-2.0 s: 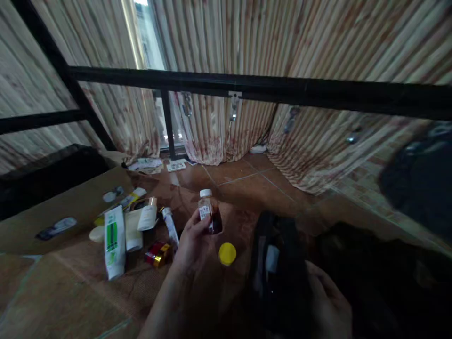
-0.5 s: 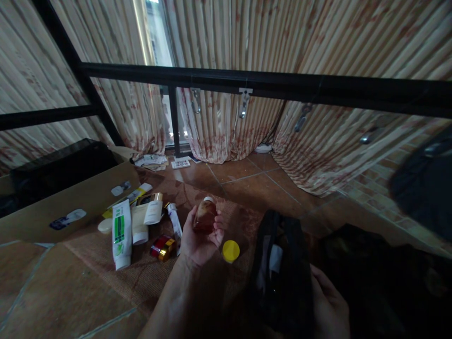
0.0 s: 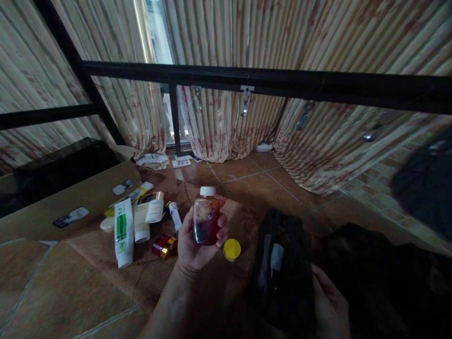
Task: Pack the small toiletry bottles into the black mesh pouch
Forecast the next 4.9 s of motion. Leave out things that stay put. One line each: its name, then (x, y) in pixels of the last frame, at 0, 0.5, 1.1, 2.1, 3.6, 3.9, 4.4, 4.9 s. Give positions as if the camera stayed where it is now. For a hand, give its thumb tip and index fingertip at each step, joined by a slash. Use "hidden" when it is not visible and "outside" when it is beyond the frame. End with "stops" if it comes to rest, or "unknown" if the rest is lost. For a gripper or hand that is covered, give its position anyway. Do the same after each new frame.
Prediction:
small clear bottle of red liquid with white cap: (206, 218) (208, 213) (208, 211) (215, 216) stops
left hand: (196, 208)/(221, 203) (197, 204)/(221, 201) (204, 206)/(220, 201) stops

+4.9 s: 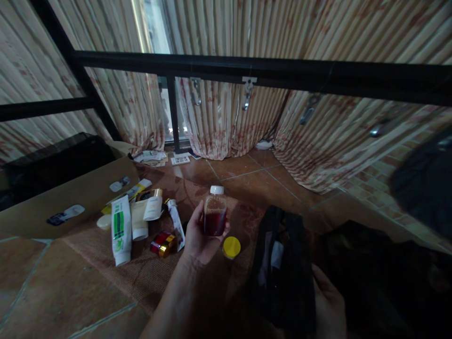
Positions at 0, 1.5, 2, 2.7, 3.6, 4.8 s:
small clear bottle of red liquid with white cap: (215, 212) (215, 212) (214, 209) (219, 209) (213, 209) (227, 210)
left hand: (206, 204)/(219, 203) (206, 204)/(219, 203) (206, 204)/(219, 202) (211, 206)/(221, 202) (205, 203)/(222, 199) (234, 224)/(222, 199)

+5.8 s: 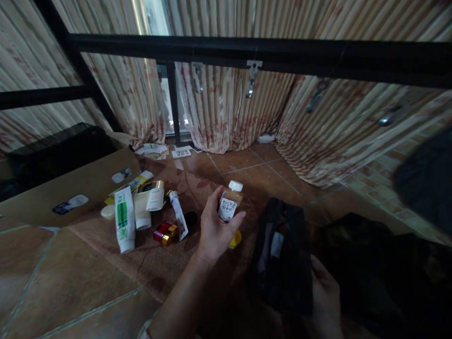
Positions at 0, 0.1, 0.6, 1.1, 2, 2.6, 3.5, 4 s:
left hand: (243, 214)/(225, 188) (242, 213)/(223, 188) (239, 211)/(223, 193) (226, 200)/(220, 189) (227, 205)/(222, 188) (231, 217)/(228, 190) (235, 218)/(227, 189) (236, 217)/(228, 190)

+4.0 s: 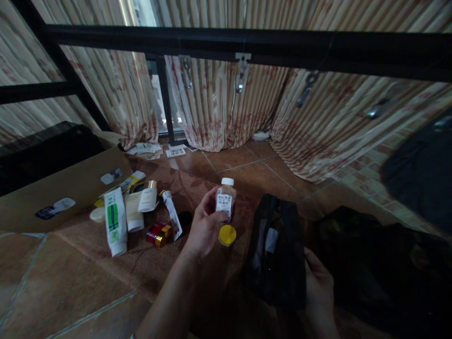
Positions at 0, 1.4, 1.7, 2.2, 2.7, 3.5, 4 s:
small clear bottle of red liquid with white cap: (225, 200) (219, 207) (223, 212) (223, 210) (223, 209) (223, 210) (219, 221)
left hand: (229, 215)/(221, 188) (209, 197)/(233, 202) (211, 196)/(235, 204) (212, 196)/(235, 203) (212, 198)/(235, 203) (217, 201)/(236, 202) (220, 216)/(230, 218)
right hand: (292, 250)/(291, 248) (291, 251)/(291, 249) (291, 250)/(291, 249) (290, 251)/(290, 248) (289, 251)/(290, 249) (290, 252)/(290, 249) (288, 286)/(283, 279)

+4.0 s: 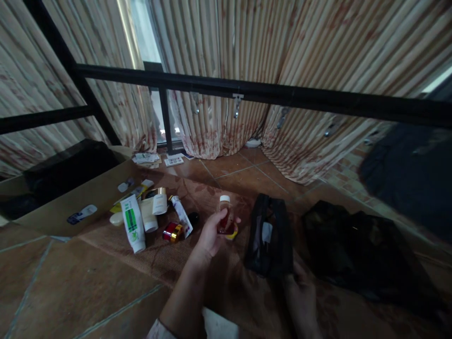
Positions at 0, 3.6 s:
small clear bottle of red liquid with white cap: (225, 216) (222, 237)
left hand: (227, 212)/(234, 213) (231, 242)/(226, 238)

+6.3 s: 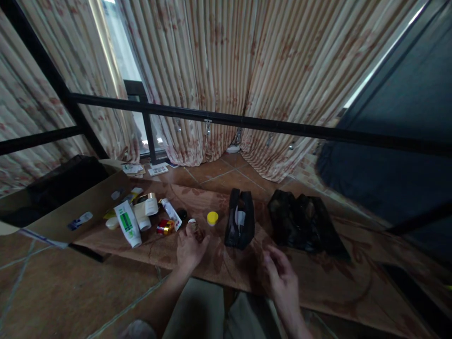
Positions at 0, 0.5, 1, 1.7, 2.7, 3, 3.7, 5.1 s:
small clear bottle of red liquid with white cap: (194, 231) (200, 228) (202, 227) (198, 223) (196, 224) (196, 224) (195, 224) (198, 236)
left hand: (205, 235)/(191, 222) (207, 234)/(196, 220) (208, 233)/(199, 220) (202, 231)/(195, 223) (200, 235)/(197, 226) (198, 236)/(197, 226) (198, 234)/(195, 227) (193, 230)/(191, 223)
right hand: (266, 259)/(267, 250) (243, 237)/(251, 228) (242, 240)/(247, 231) (242, 240)/(247, 232) stops

